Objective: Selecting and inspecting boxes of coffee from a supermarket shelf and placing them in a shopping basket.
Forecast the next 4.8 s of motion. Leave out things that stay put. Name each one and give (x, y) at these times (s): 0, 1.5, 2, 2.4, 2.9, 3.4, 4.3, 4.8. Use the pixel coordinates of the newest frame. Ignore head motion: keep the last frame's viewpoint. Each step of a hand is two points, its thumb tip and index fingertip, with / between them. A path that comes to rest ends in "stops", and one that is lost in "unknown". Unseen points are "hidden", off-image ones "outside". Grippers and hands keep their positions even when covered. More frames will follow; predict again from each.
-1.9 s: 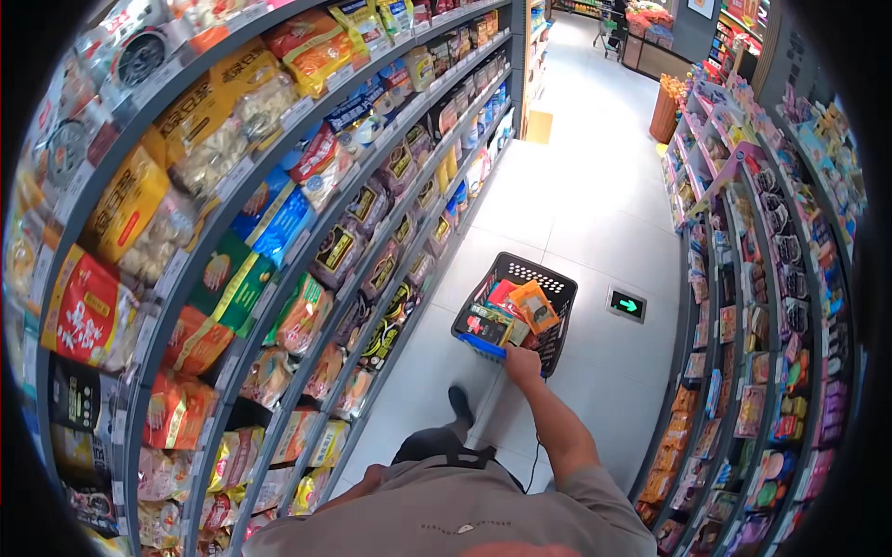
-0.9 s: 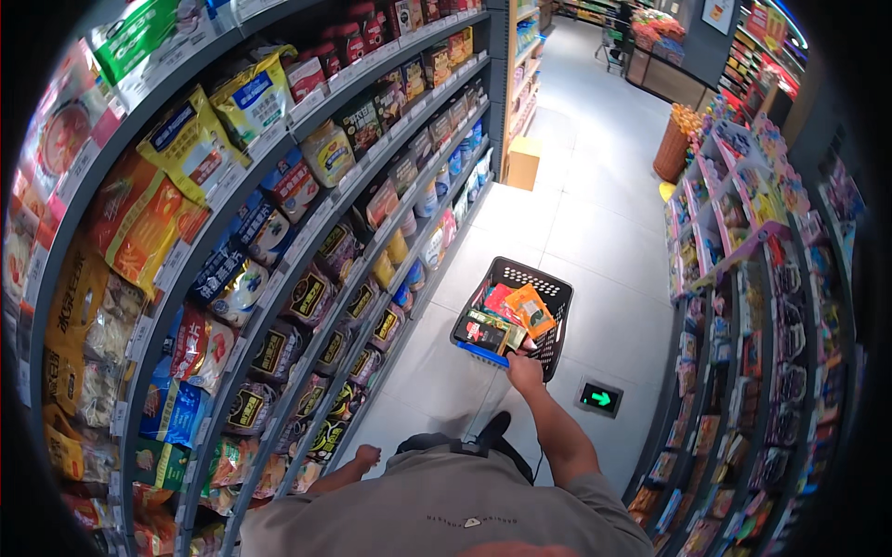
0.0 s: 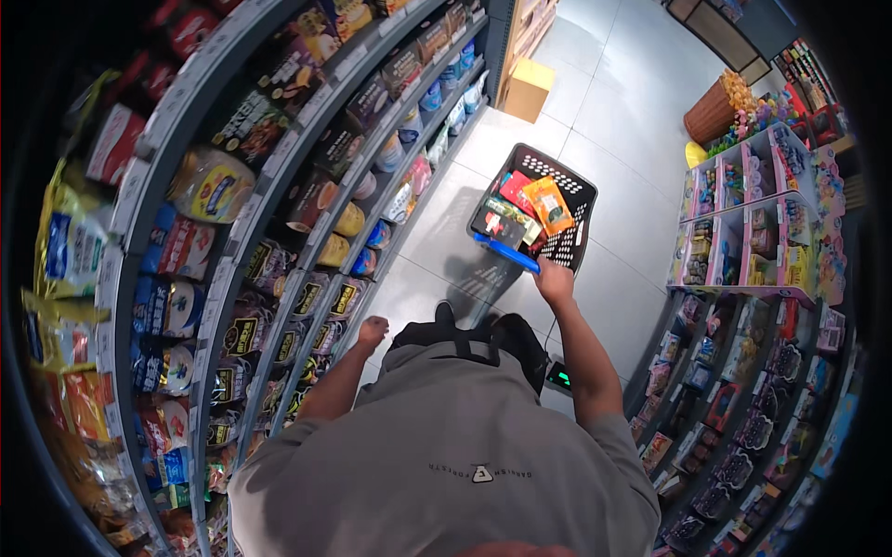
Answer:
black shopping basket with blue handle: (535, 209) (562, 95) stops
black Nescafe coffee box: hidden (540, 173) (536, 181) (543, 175) (520, 73) (409, 22) (351, 35) outside
left hand: (385, 321)/(387, 323) (411, 265)/(412, 269) (449, 306)/(449, 313) (439, 260)/(438, 264) (480, 110)/(470, 105) (434, 52)/(403, 46) (321, 62)/(348, 27) outside
right hand: (533, 269)/(541, 268) (548, 171)/(555, 155) (538, 176)/(542, 168) (545, 177)/(544, 168) (538, 87)/(534, 81) (443, 35)/(432, 28) (403, 66)/(386, 22) outside

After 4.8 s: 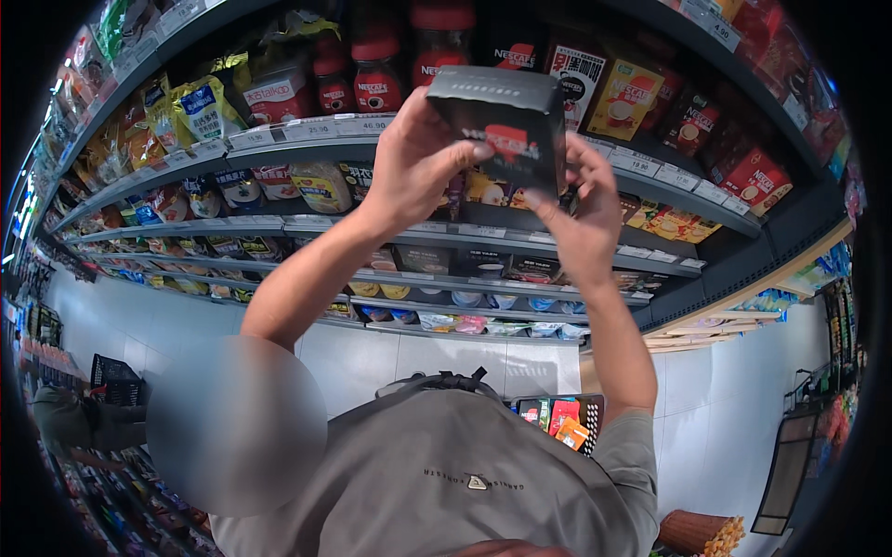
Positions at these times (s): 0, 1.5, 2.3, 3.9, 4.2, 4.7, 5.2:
black Nescafe coffee box: (502, 132) (512, 78) (512, 76) hidden hidden hidden hidden
left hand: (486, 147)/(472, 96) (494, 55)/(490, 33) (486, 47)/(499, 29) (528, 127)/(535, 99) (454, 320)/(457, 309) (348, 381)/(343, 381) (389, 362)/(387, 360)
right hand: (530, 194)/(569, 139) (541, 72)/(542, 37) (534, 67)/(539, 29) (661, 263)/(687, 250) (568, 398)/(578, 398) (510, 434)/(530, 431) (517, 433)/(532, 435)

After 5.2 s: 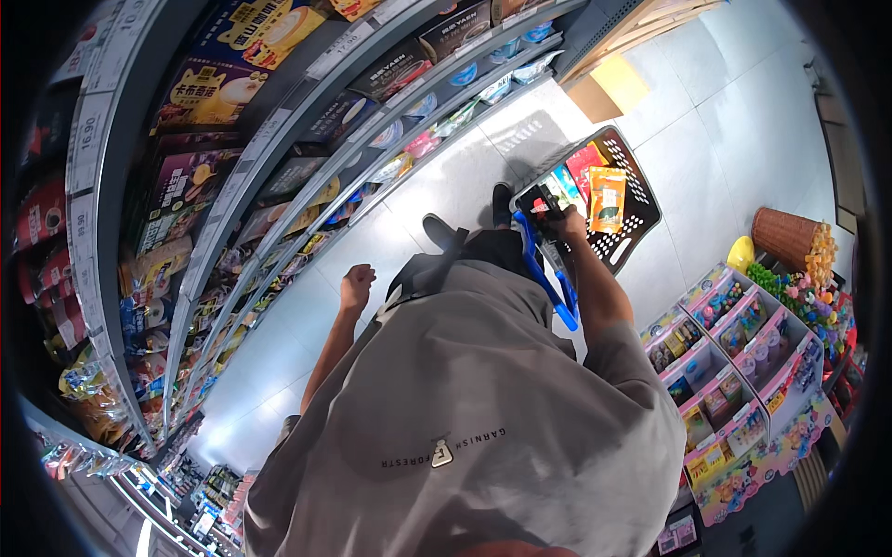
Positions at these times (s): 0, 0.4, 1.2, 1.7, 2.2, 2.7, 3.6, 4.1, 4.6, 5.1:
black Nescafe coffee box: (541, 207) (553, 181) (266, 237) (243, 250) (245, 276) (161, 304) hidden hidden hidden hidden
left hand: (370, 269)/(369, 266) (371, 225)/(370, 214) (325, 233)/(290, 195) (312, 233)/(281, 195) (310, 233)/(303, 197) (240, 261)/(145, 254) unknown
right hand: (548, 223)/(566, 213) (569, 190)/(576, 185) (357, 201)/(356, 180) (347, 215)/(341, 162) (330, 275)/(294, 251) (298, 218)/(258, 149) unknown

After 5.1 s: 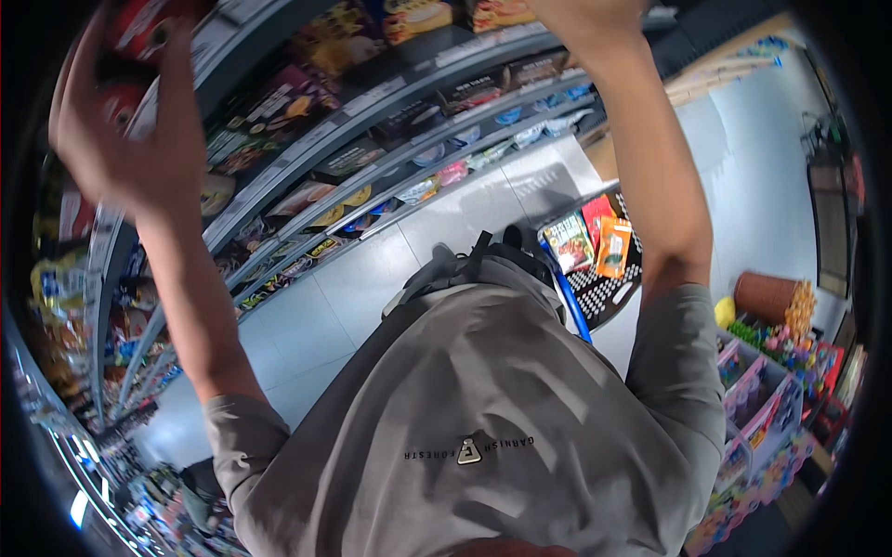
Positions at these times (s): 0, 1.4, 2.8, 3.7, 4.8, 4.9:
green and black kale coffee box: (569, 244) (566, 246) (505, 182) (290, 272) (199, 180) (207, 171)
left hand: (191, 24)/(145, 9) (400, 309)/(394, 307) (446, 209)/(448, 183) (324, 234)/(361, 198) (218, 191)/(203, 183) (223, 182)/(211, 178)

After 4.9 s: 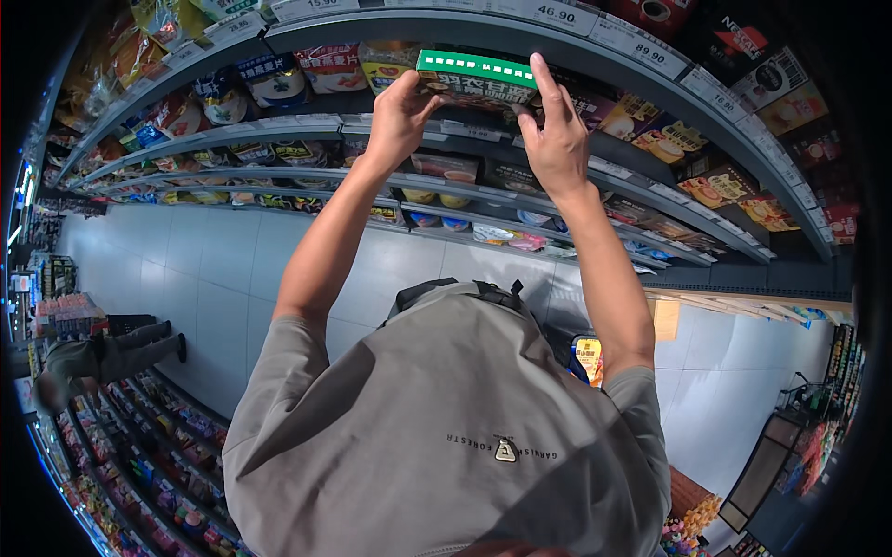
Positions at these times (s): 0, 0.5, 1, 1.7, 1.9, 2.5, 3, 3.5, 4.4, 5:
black shopping basket with blue handle: (585, 356) (585, 356) (585, 356) (585, 356) (585, 356) (585, 356) (585, 356) (585, 356) (585, 356) (600, 384)
green and black kale coffee box: (477, 81) (483, 93) stops
yellow coffee box: (588, 356) (588, 356) (588, 356) (588, 356) (588, 356) (569, 356) (557, 353) (556, 351) (610, 375) (573, 350)
left hand: (442, 97)/(437, 83) (444, 107)/(437, 95) (443, 106)/(439, 93) (431, 206)/(429, 198) (405, 294)/(406, 294) (450, 299)/(445, 295) (397, 359)/(389, 354) (423, 351)/(416, 345) (593, 372)/(598, 357) (571, 352)/(573, 355)
right hand: (526, 111)/(538, 62) (521, 114)/(526, 83) (529, 107)/(524, 84) (526, 240)/(537, 221) (552, 325)/(556, 316) (573, 378)/(593, 375) (561, 363)/(574, 362) (567, 366)/(576, 363) (611, 399)/(612, 390) (557, 408)/(565, 410)

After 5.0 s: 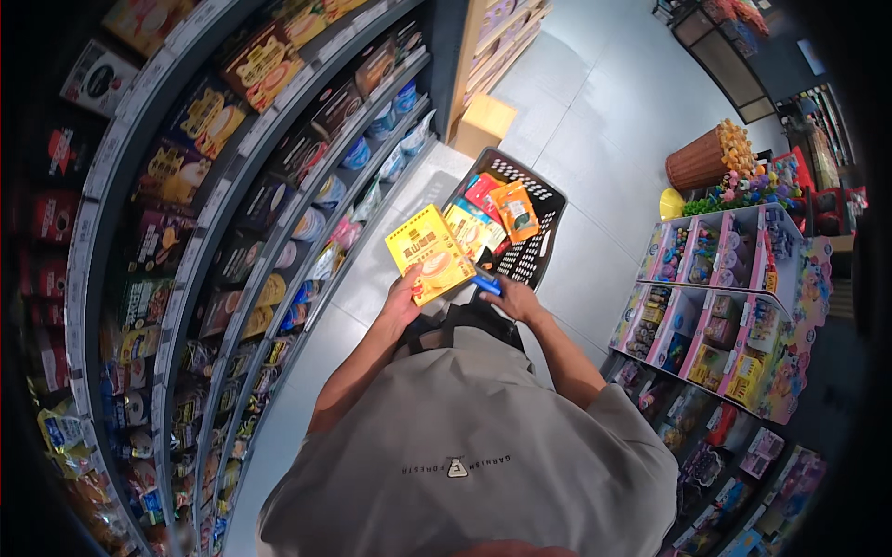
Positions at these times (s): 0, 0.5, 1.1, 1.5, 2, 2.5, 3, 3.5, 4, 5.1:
black shopping basket with blue handle: (505, 223) (509, 226) (558, 212) (569, 179) (575, 159) (577, 142) (590, 89) stops
yellow coffee box: (429, 255) (453, 245) (490, 201) (472, 202) (438, 150) (438, 80) (449, 43) (466, 27) outside outside
left hand: (419, 264)/(430, 259) (446, 253)/(452, 247) (484, 207)/(487, 203) (466, 215)/(467, 207) (437, 168)/(432, 159) (440, 95)/(426, 86) (455, 59)/(436, 50) (462, 48)/(431, 6) (424, 13)/outside outside
right hand: (482, 296)/(499, 281) (484, 310)/(490, 305) (516, 272)/(519, 268) (555, 237)/(557, 229) (586, 214)/(589, 213) (593, 189)/(598, 184) (495, 43)/(477, 23) (492, 12)/outside outside outside

